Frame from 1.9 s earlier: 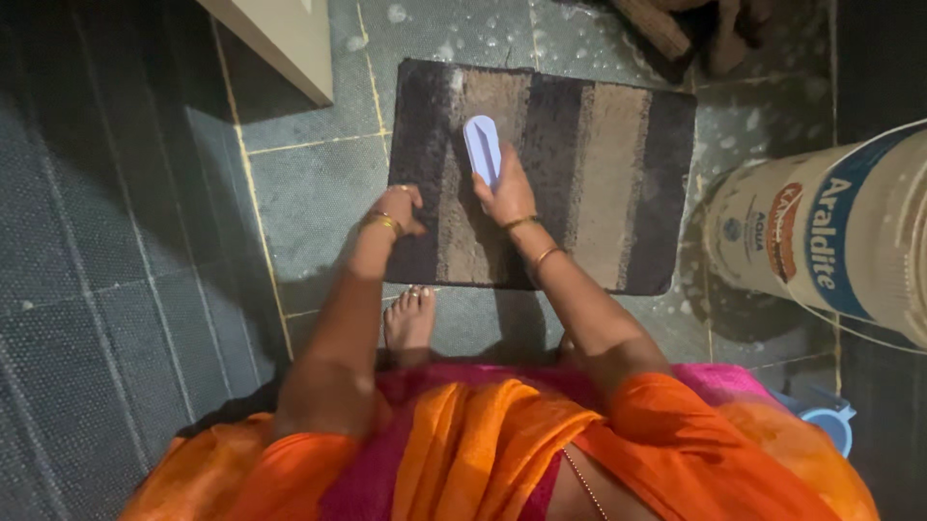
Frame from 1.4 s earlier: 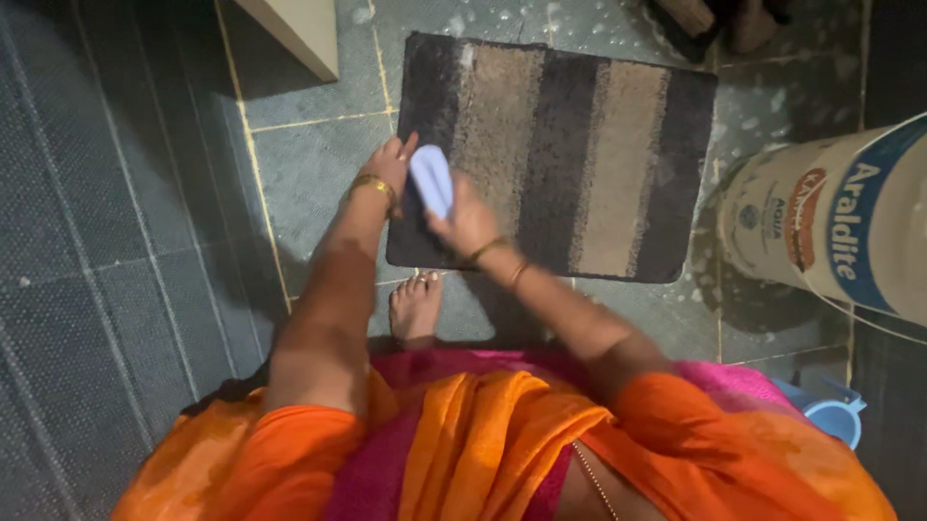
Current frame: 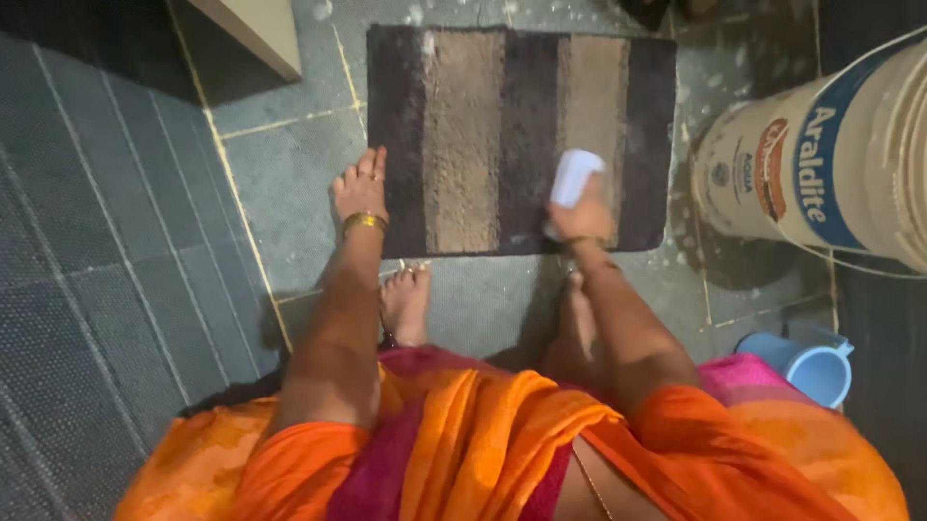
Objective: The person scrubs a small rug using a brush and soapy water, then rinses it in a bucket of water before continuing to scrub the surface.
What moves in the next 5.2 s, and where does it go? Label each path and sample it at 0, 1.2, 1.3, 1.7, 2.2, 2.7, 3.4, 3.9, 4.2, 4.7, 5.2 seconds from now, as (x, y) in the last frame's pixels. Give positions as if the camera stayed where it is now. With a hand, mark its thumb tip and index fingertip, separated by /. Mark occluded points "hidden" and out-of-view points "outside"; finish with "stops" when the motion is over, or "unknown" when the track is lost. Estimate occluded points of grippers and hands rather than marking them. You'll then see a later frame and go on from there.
pale lavender scrub brush: (575, 181) (432, 187) (430, 180) (568, 117) (458, 103) (374, 132) (397, 82) (624, 63) (468, 111) (599, 104) (661, 186)
left hand: (371, 195)/(378, 143) (415, 238)/(396, 151) (414, 238)/(387, 152) (415, 209)/(411, 164) (454, 203)/(441, 216) (449, 206)/(443, 215) (448, 201)/(444, 219) (450, 201)/(443, 215) (448, 197)/(443, 215) (447, 209)/(444, 216) (434, 209)/(436, 209)
right hand: (552, 205)/(602, 170) (443, 223)/(442, 177) (449, 215)/(437, 174) (552, 149)/(581, 114) (490, 132)/(478, 95) (406, 159)/(384, 119) (416, 112)/(416, 72) (601, 89)/(635, 67) (480, 147)/(491, 110) (581, 139)/(609, 124) (629, 204)/(666, 185)

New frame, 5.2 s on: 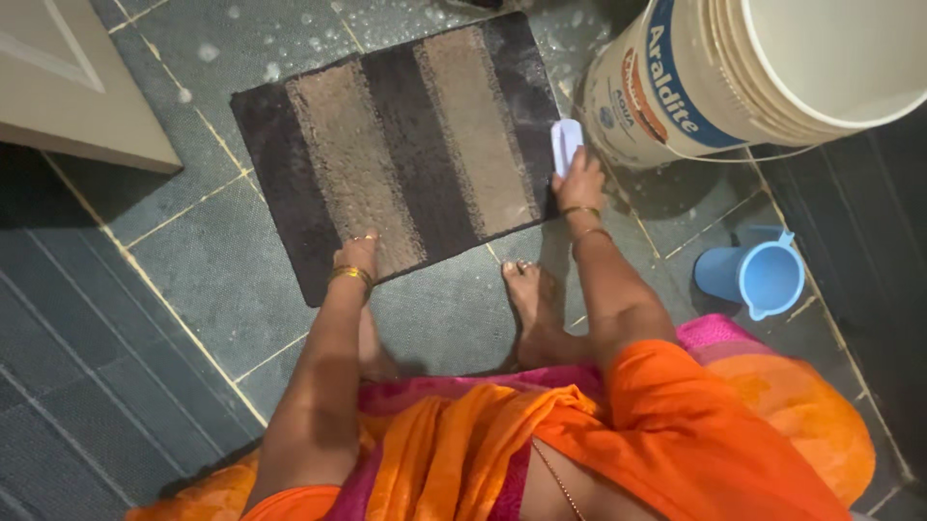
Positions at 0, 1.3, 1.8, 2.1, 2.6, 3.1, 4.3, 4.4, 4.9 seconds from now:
pale lavender scrub brush: (568, 149) (555, 175) (444, 174) (560, 146) (438, 142) (570, 117) (492, 42) (533, 33) (477, 47)
left hand: (369, 242)/(373, 242) (374, 266)/(365, 234) (370, 244)/(370, 240) (378, 242)/(372, 238) (374, 223)/(376, 246) (376, 222)/(376, 247) (379, 247)/(374, 245) (380, 236)/(378, 245) (380, 236)/(378, 244)
right hand: (545, 176)/(572, 147) (539, 202)/(570, 175) (446, 206)/(456, 173) (545, 171)/(575, 147) (446, 171)/(460, 137) (545, 137)/(578, 120) (495, 77)/(511, 37) (523, 67)/(543, 26) (479, 83)/(494, 43)

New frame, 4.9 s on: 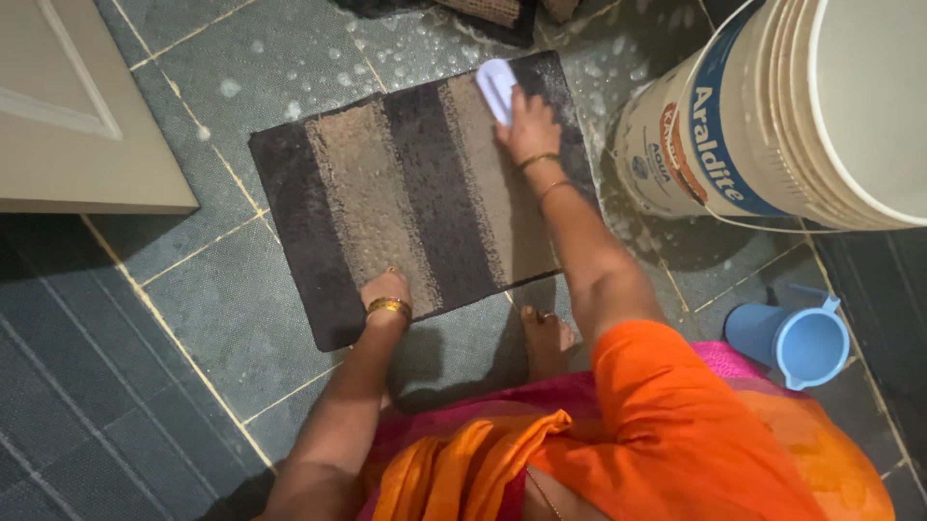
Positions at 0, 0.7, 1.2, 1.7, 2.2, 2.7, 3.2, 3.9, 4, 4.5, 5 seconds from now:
pale lavender scrub brush: (500, 93) (577, 153) (604, 257) (591, 252) (419, 262) (573, 230) (416, 274) (391, 280) (372, 302) (566, 226) (497, 200)
left hand: (396, 274)/(394, 280) (395, 263)/(390, 281) (391, 284)/(393, 273) (356, 289)/(356, 281) (382, 335)/(353, 297) (378, 334)/(355, 298) (382, 326)/(347, 299) (372, 336)/(330, 283) (373, 338)/(331, 283) (379, 329)/(335, 279) (385, 322)/(368, 301)
right hand: (501, 127)/(518, 89) (552, 175)/(595, 156) (576, 273)/(607, 270) (570, 259)/(605, 263) (428, 289)/(434, 257) (549, 235)/(587, 236) (434, 297)/(435, 268) (409, 309)/(414, 280) (392, 328)/(388, 300) (543, 245)/(572, 234) (492, 231)/(511, 210)

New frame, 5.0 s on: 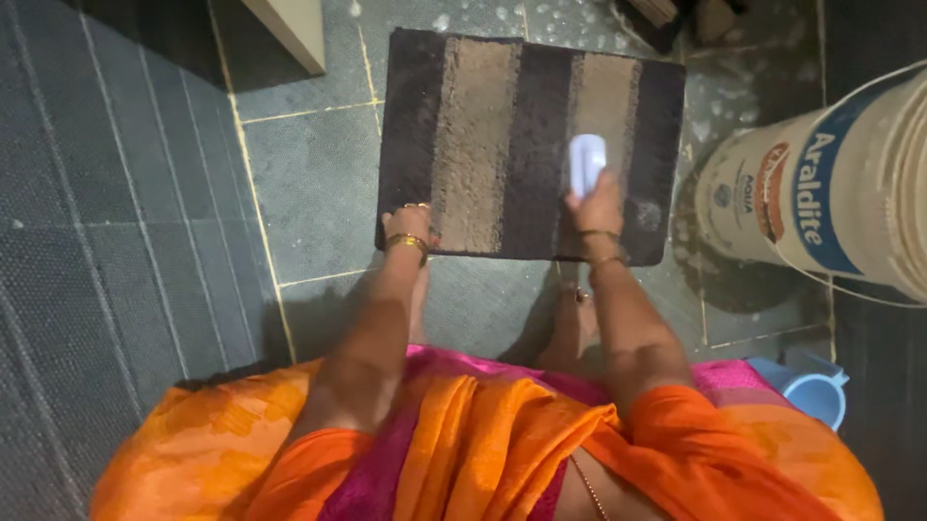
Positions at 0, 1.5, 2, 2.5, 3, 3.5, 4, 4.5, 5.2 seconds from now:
pale lavender scrub brush: (587, 166) (447, 11) (502, 82) (464, 158) (550, 190) (374, 222) (520, 187) (397, 204) (383, 162)
left hand: (434, 241)/(425, 215) (427, 215)/(432, 220) (421, 218)/(425, 219) (406, 228)/(403, 221) (372, 236)/(357, 225) (359, 240)/(355, 238) (385, 224)/(381, 221) (419, 254)/(409, 238) (411, 214)/(407, 200)
right hand: (570, 194)/(595, 181) (447, 52)/(453, 12) (499, 113)/(519, 84) (459, 194)/(486, 159) (531, 211)/(563, 189) (373, 254)/(387, 226) (497, 209)/(530, 199) (422, 229)/(398, 196) (419, 179)/(397, 151)

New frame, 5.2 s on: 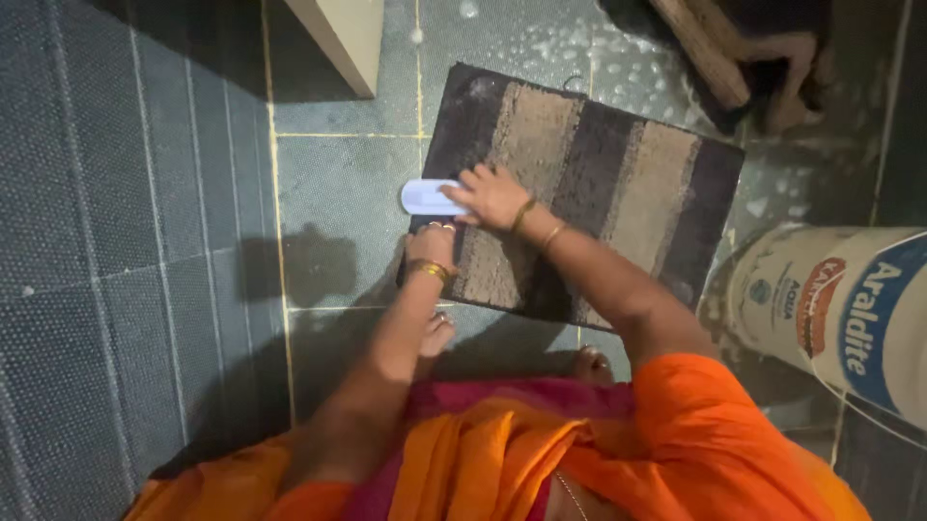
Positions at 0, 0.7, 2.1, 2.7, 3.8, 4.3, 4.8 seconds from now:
pale lavender scrub brush: (435, 197) (423, 127) (622, 220) (639, 288) (684, 297) (545, 267) (631, 277)
left hand: (450, 252)/(448, 237) (449, 272)/(451, 240) (452, 275)/(444, 234) (439, 245)/(447, 233) (469, 283)/(476, 238) (467, 287)/(472, 239) (485, 250)/(495, 228)
right hand: (467, 221)/(451, 190) (444, 159)/(446, 118) (594, 238)/(634, 229) (607, 298)/(638, 307) (652, 309)/(687, 314) (535, 295)/(558, 286) (602, 294)/(632, 296)

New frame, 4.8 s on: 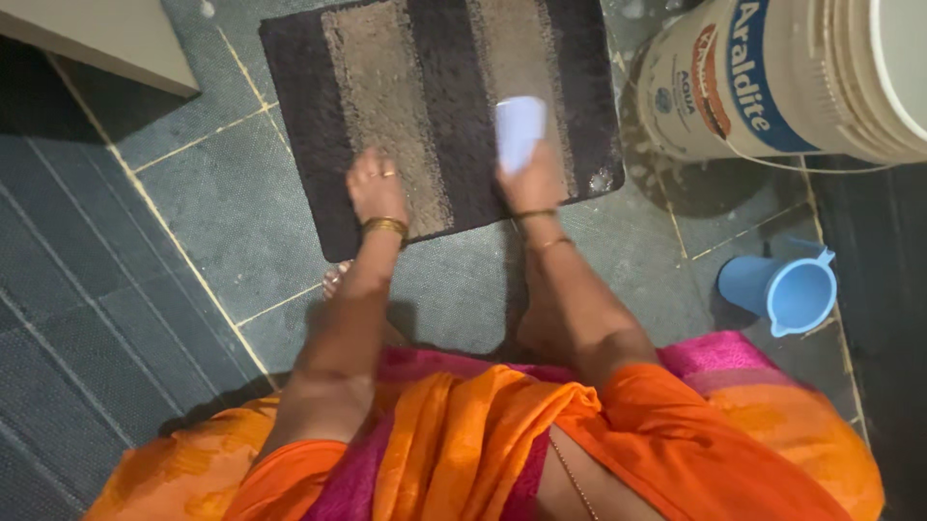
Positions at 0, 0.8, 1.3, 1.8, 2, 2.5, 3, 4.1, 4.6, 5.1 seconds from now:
pale lavender scrub brush: (519, 133) (536, 124) (569, 130) (435, 135) (440, 133) (547, 95) (406, 95) (527, 57) (454, 80) (411, 104)
left hand: (389, 183)/(383, 156) (437, 228)/(411, 154) (427, 220)/(409, 151) (377, 163)/(371, 113) (386, 159)/(373, 123) (387, 170)/(377, 123) (389, 180)/(370, 122) (388, 175)/(372, 123) (371, 141)/(374, 105) (387, 181)/(354, 90)
right hand: (502, 162)/(530, 150) (520, 156)/(554, 118) (547, 154)/(589, 126) (438, 170)/(451, 129) (439, 164)/(453, 122) (534, 128)/(560, 107) (426, 125)/(424, 92) (534, 54)/(551, 62) (452, 109)/(476, 88) (415, 132)/(433, 109)

